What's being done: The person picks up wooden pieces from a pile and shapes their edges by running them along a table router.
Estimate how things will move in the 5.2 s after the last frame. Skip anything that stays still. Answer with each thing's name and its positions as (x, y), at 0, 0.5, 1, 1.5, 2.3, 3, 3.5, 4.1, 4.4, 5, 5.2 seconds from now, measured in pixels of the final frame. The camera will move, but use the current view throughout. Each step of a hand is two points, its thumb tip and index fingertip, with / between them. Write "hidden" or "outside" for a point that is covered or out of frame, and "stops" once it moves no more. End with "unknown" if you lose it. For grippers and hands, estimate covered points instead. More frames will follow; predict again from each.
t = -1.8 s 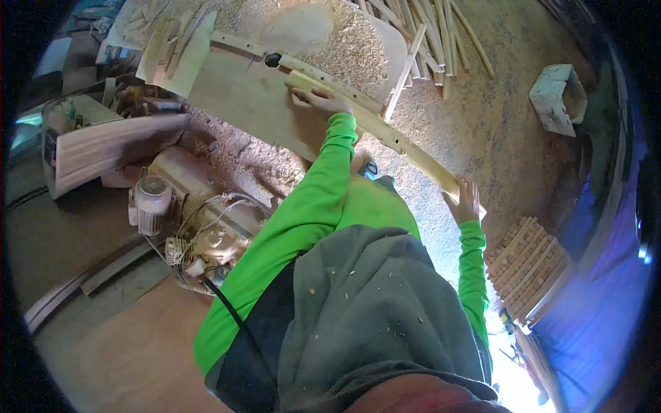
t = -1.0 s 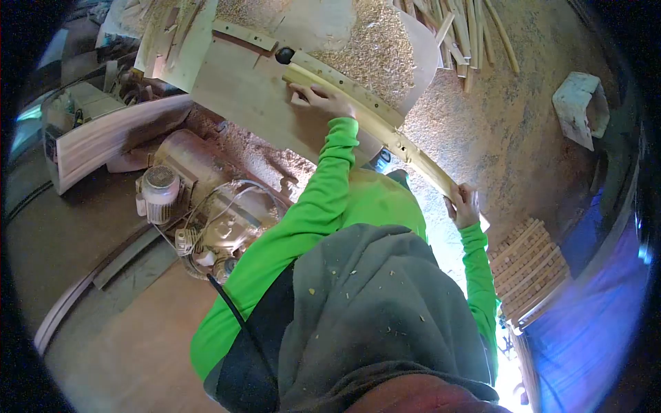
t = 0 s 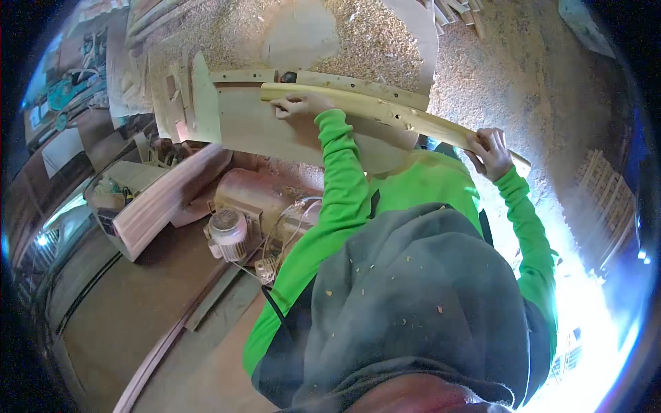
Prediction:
curved wooden slat: (398, 115) (378, 109) (350, 102) (327, 98) (304, 92) (278, 91) (287, 111) (332, 227) (374, 229) (454, 163) (455, 149)
left hand: (287, 97)/(272, 103) (264, 96)/(253, 100) (243, 95)/(236, 97) (234, 89)/(226, 93) (218, 91)/(212, 92) (201, 80)/(191, 97) (194, 112)/(191, 123) (185, 208)/(193, 195) (201, 201)/(211, 178) (341, 114)/(331, 117) (343, 104)/(335, 111)
right hand: (469, 151)/(470, 137) (448, 144)/(446, 126) (422, 135)/(417, 116) (396, 127)/(393, 110) (367, 118)/(361, 101) (331, 112)/(334, 87) (348, 138)/(366, 109) (442, 234)/(451, 235) (466, 240)/(474, 237) (500, 202)/(512, 190) (505, 190)/(516, 176)

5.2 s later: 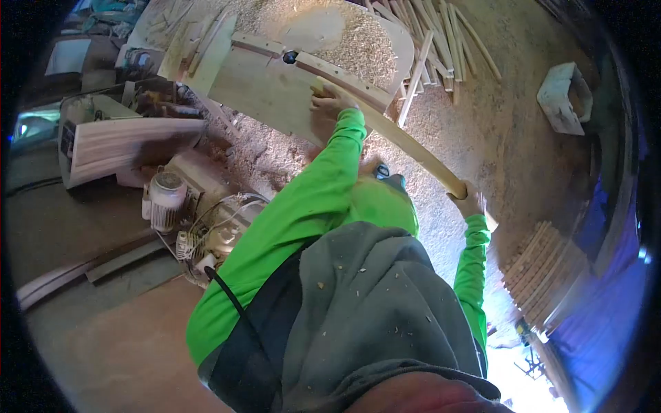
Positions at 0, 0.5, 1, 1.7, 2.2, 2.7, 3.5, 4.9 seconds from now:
curved wooden slat: (407, 145) (402, 122) (381, 109) (362, 100) (343, 91) (317, 78) (284, 72) (213, 136)
left hand: (324, 87)/(314, 94) (318, 78)/(317, 86) (293, 71)/(299, 76) (274, 64)/(276, 70) (259, 63)/(262, 67) (240, 56)/(243, 60) (219, 53)/(210, 56) (107, 135)/(107, 108)
right hand: (450, 195)/(461, 183) (456, 174)/(461, 155) (437, 158)/(438, 142) (418, 143)/(417, 128) (398, 130)/(397, 116) (367, 111)/(365, 96) (314, 80)/(308, 66) (337, 166)/(338, 143)

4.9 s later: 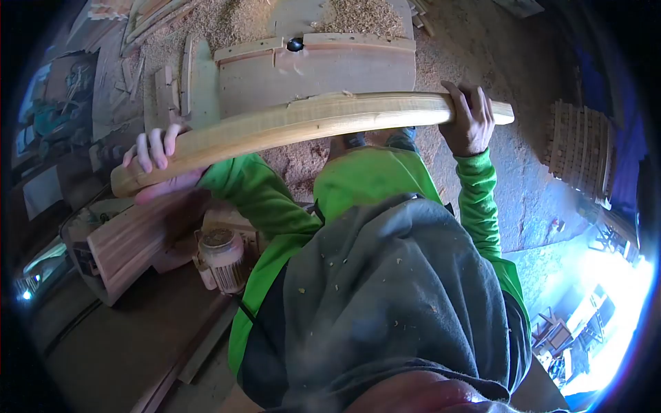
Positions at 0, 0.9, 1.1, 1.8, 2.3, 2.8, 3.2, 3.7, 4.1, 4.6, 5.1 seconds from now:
curved wooden slat: (322, 116) (318, 80) (318, 75) (322, 43) (356, 77) (414, 107) (416, 105) (421, 116) (424, 88) (421, 65) (415, 57)
left hand: (135, 206)/(121, 165) (119, 124)/(140, 68) (170, 85)/(190, 33) outside (481, 117)/(506, 99) (447, 95)/(445, 83) (333, 92)/(322, 100) (351, 105)/(333, 119) (347, 74)/(332, 86) (328, 57)/(320, 70) (325, 52)/(315, 67)
right hand: (445, 106)/(446, 80) (450, 160)/(445, 117) (437, 155)/(428, 118) (406, 123)/(399, 88) (491, 128)/(509, 91) (496, 157)/(505, 141) (493, 140)/(499, 126) (503, 139)/(506, 125) (499, 122)/(502, 109) (496, 97)/(500, 86) (494, 85)/(490, 70)

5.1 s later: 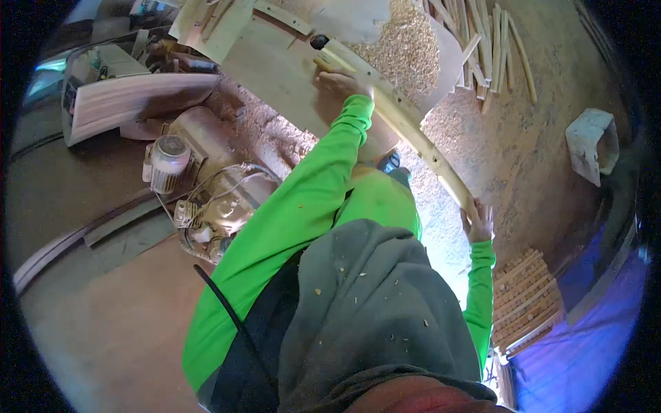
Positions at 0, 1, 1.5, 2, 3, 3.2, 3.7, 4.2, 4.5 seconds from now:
curved wooden slat: (409, 132) (368, 95) (326, 60) (311, 51) (409, 152) (414, 150) (418, 139) (409, 130) (394, 113)
left hand: (336, 69)/(319, 75) (278, 38)/(271, 44) (247, 15)/(244, 23) (236, 6)/(224, 15) (360, 78)/(332, 75) (350, 76)/(327, 76) (349, 70)/(329, 70) (336, 69)/(321, 69) (316, 55)/(304, 56)
right hand: (464, 211)/(472, 197) (424, 160)/(428, 146) (380, 114)/(381, 99) (353, 94)/(357, 80) (452, 232)/(467, 230) (454, 225)/(470, 220) (468, 212)/(478, 199) (465, 209)/(471, 195) (454, 192)/(459, 181)

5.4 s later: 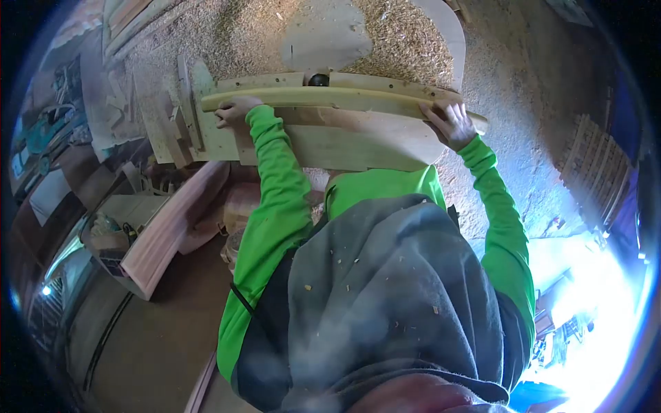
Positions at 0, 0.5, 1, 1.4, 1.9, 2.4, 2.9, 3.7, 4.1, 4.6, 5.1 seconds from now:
curved wooden slat: (343, 99) (317, 94) (313, 167) (327, 290) (364, 355) (446, 166) (470, 130) (456, 119) (413, 109) (337, 98) (319, 93)
left hand: (219, 107)/(222, 107) (201, 91)/(198, 108) (164, 217)/(160, 188) (180, 339)/(181, 332) (435, 391)/(463, 386) (518, 245)/(535, 230) (367, 98)/(355, 105) (340, 105)/(337, 108) (290, 104)/(291, 105) (219, 109)/(222, 111) (206, 91)/(200, 111)
right hand: (430, 121)/(422, 106) (392, 118)/(391, 95) (421, 162)/(427, 144) (427, 233)/(436, 231) (450, 382)/outside (524, 239)/(541, 229) (531, 171)/(543, 160) (521, 150)/(525, 136) (492, 138)/(495, 124) (423, 122)/(421, 104) (392, 125)/(395, 99)

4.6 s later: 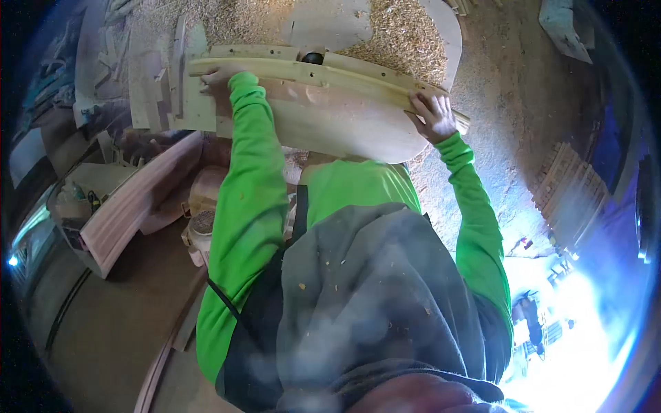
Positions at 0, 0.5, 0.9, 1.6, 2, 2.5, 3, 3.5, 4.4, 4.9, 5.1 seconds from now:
curved wooden slat: (328, 78) (311, 72) (331, 121) (459, 152) (458, 128) (428, 107) (351, 83) (309, 73) (299, 253) (346, 226) (355, 210)
left hand: (207, 76)/(209, 79) (198, 57)/(187, 77) (163, 131)/(176, 116) (367, 86)/(351, 94) (352, 86)/(345, 92) (314, 80)/(312, 85) (221, 74)/(227, 76) (195, 56)/(190, 77) (151, 290)/(150, 275) (205, 219)/(217, 158) (264, 204)/(303, 153)
right hand: (411, 112)/(411, 94) (380, 110)/(388, 84) (425, 146)/(442, 132) (506, 204)/(518, 199) (512, 169)/(521, 160) (493, 150)/(496, 136) (426, 115)/(428, 100) (373, 106)/(386, 80) (436, 217)/(449, 211) (421, 287)/(419, 249) (418, 272)/(407, 242)

